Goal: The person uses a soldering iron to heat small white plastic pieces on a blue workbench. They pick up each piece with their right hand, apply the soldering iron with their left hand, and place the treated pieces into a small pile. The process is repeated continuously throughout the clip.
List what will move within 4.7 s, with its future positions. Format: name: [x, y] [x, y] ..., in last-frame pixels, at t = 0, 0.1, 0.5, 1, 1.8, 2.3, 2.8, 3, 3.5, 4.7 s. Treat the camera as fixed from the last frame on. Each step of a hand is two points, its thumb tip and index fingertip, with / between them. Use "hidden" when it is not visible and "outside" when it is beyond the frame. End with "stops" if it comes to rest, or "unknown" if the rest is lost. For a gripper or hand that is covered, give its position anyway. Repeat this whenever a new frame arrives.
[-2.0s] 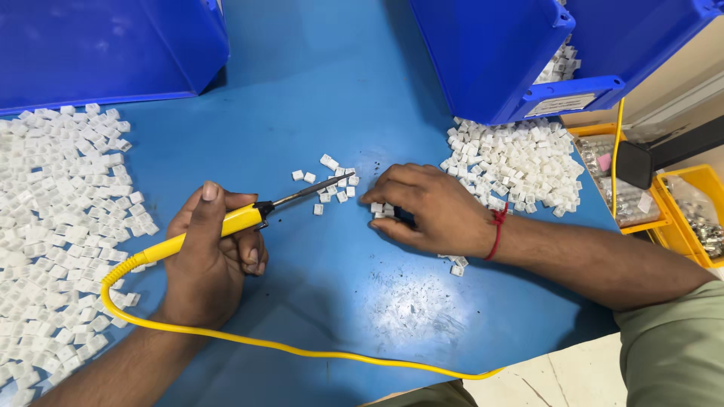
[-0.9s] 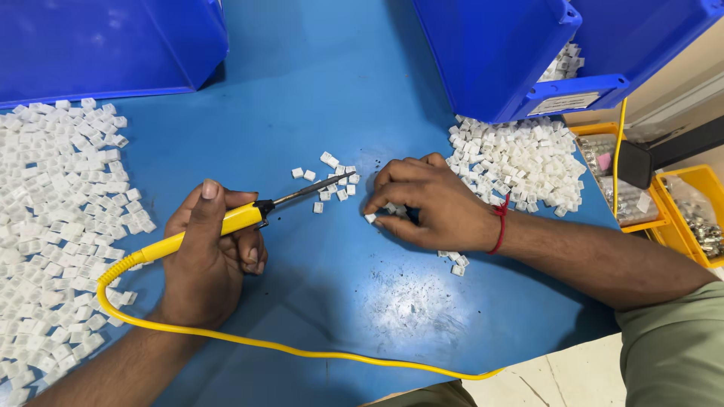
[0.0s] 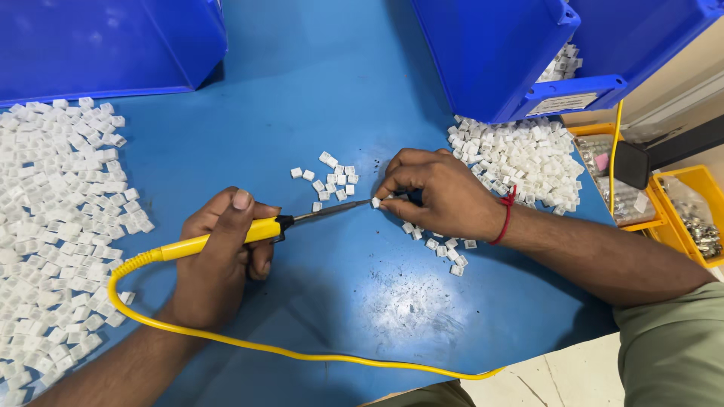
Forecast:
yellow soldering iron: [256, 231] [258, 231] [260, 233] [248, 222] [256, 231] [259, 235] [244, 222] [242, 223] [244, 223] [252, 228]
small white plastic piece: [376, 202] [375, 203] [375, 201] [374, 202] [375, 201] [374, 202] [357, 194] stops
small white plastic piece: hidden hidden hidden hidden hidden hidden [394, 198] [393, 199] [376, 206] [377, 205]
left hand: [244, 196]/[274, 221] [247, 197]/[276, 222] [249, 200]/[279, 226] [220, 189]/[259, 212] [241, 196]/[274, 219] [247, 202]/[278, 227] [211, 189]/[254, 210] [208, 190]/[250, 210] [211, 188]/[254, 209] [231, 193]/[267, 215]
right hand: [388, 209]/[381, 200] [386, 209]/[382, 199] [387, 209]/[380, 200] [386, 210]/[380, 199] [384, 206]/[378, 198] [385, 207]/[379, 199] [386, 229]/[372, 186] [405, 213]/[393, 192] [383, 218]/[380, 208] [383, 215]/[388, 208]

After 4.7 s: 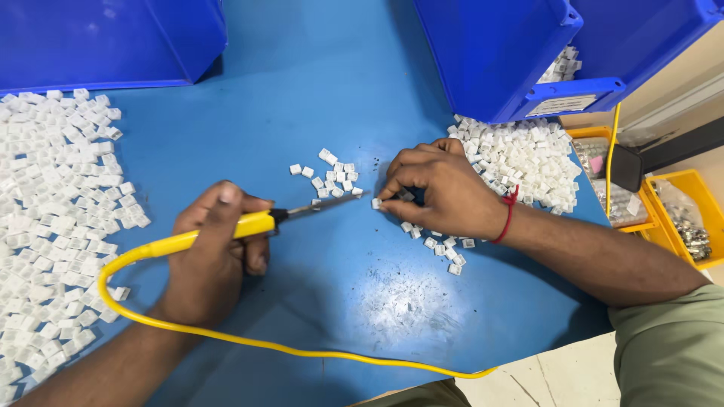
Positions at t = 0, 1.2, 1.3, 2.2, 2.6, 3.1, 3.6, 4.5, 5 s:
small white plastic piece: [377, 203] [374, 203] [374, 203] [354, 205] stops
small white plastic piece: hidden hidden hidden hidden [391, 196] [376, 200] [374, 202] stops
left hand: [229, 189]/[266, 212] [241, 195]/[272, 221] [246, 199]/[273, 225] [212, 186]/[254, 208] [207, 184]/[248, 204] [211, 182]/[253, 206] [240, 195]/[273, 220] [224, 189]/[261, 213] [214, 185]/[255, 207]
right hand: [383, 213]/[388, 206] [383, 213]/[379, 205] [384, 213]/[380, 205] [398, 211]/[394, 178] [394, 206]/[381, 196] [385, 211]/[375, 203] [384, 211]/[378, 206] [383, 211]/[382, 207] [379, 214]/[387, 208]

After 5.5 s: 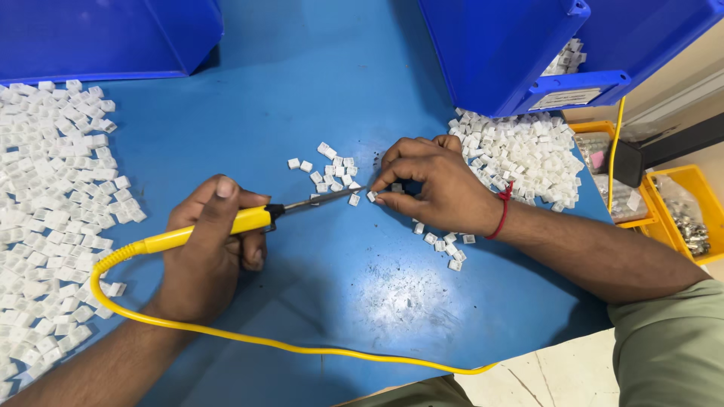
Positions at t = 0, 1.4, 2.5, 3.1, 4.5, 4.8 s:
small white plastic piece: [372, 196] [373, 195] [355, 192] stops
small white plastic piece: hidden hidden [386, 194] [374, 200] stops
left hand: [224, 183]/[262, 208] [247, 190]/[274, 220] [206, 176]/[249, 199] [234, 187]/[268, 212] [213, 182]/[256, 205] [216, 181]/[258, 206]

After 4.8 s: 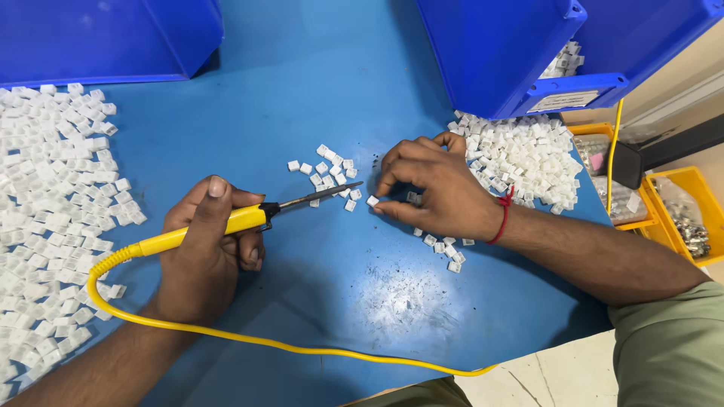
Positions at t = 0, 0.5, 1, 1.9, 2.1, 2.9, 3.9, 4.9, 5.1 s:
yellow soldering iron: [242, 219] [250, 225] [252, 226] [240, 215] [241, 215] [239, 213] [223, 202] [205, 182] [215, 191]
small cluster of white plastic pieces: [328, 175] [328, 175] [328, 175] [328, 175] [328, 175] [328, 175] [328, 175] [190, 137] [193, 152]
left hand: [215, 183]/[257, 208] [232, 189]/[266, 216] [242, 190]/[272, 218] [212, 179]/[255, 203] [212, 179]/[252, 202] [210, 176]/[252, 199] [182, 169]/[234, 186] [149, 166]/[203, 165] [159, 178]/[204, 172]
right hand: [379, 212]/[382, 200] [383, 208]/[382, 202] [380, 207]/[379, 200] [409, 226]/[399, 173] [414, 224]/[406, 192] [401, 222]/[388, 177] [364, 253]/[373, 165] [200, 211]/[192, 124] [238, 240]/[220, 161]

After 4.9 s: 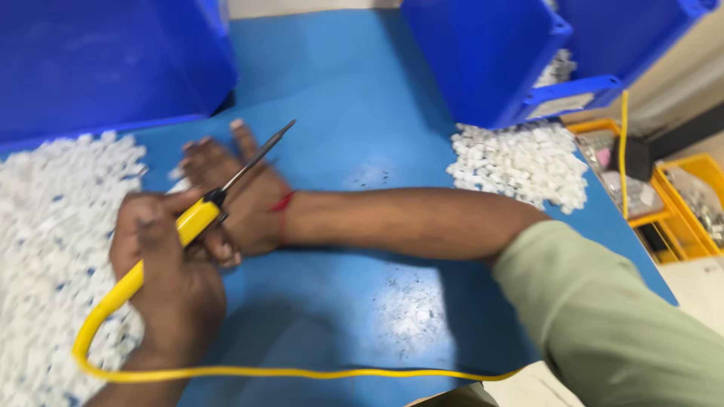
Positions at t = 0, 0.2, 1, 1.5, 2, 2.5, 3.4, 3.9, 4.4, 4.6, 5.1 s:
yellow soldering iron: [195, 222] [204, 229] [217, 234] stops
small cluster of white plastic pieces: [181, 177] [183, 192] [147, 207] stops
handful of white plastic pieces: hidden hidden [424, 217] [423, 216] [426, 221] [421, 218] [415, 224] [390, 224] [390, 238] [390, 238] [392, 232]
left hand: [140, 212]/[192, 204] [149, 223]/[194, 211] [177, 213]/[219, 215] [186, 213]/[228, 217] stops
right hand: [194, 245]/[184, 163] [232, 272]/[211, 196] [427, 251]/[415, 191] [441, 261]/[437, 192] [453, 274]/[444, 202] [435, 240]/[439, 176] [416, 264]/[412, 189] [377, 253]/[353, 215] [382, 263]/[362, 235] [381, 265]/[361, 235] [393, 263]/[371, 203]

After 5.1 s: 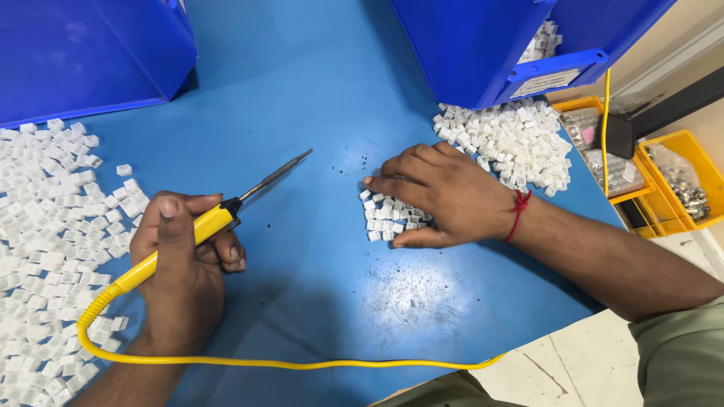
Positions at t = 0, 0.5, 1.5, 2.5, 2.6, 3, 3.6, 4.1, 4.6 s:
handful of white plastic pieces: [393, 214] [394, 212] [394, 215] [391, 218] [390, 218] [388, 217] [376, 227] [382, 224] [391, 210]
small white plastic piece: hidden hidden hidden hidden hidden hidden hidden [363, 245] [363, 213]
left hand: [166, 205]/[213, 207] [166, 206]/[213, 208] [164, 205]/[212, 207] [168, 206]/[214, 209] [169, 206]/[216, 210] [167, 208]/[214, 210] [166, 205]/[210, 207] [171, 208]/[215, 212] [181, 209]/[222, 213]
right hand: [395, 247]/[370, 185] [397, 242]/[386, 174] [401, 241]/[407, 188] [412, 225]/[418, 198] [414, 221]/[419, 199] [404, 236]/[395, 187] [372, 261]/[352, 240] [374, 242]/[360, 225] [370, 224]/[368, 214]

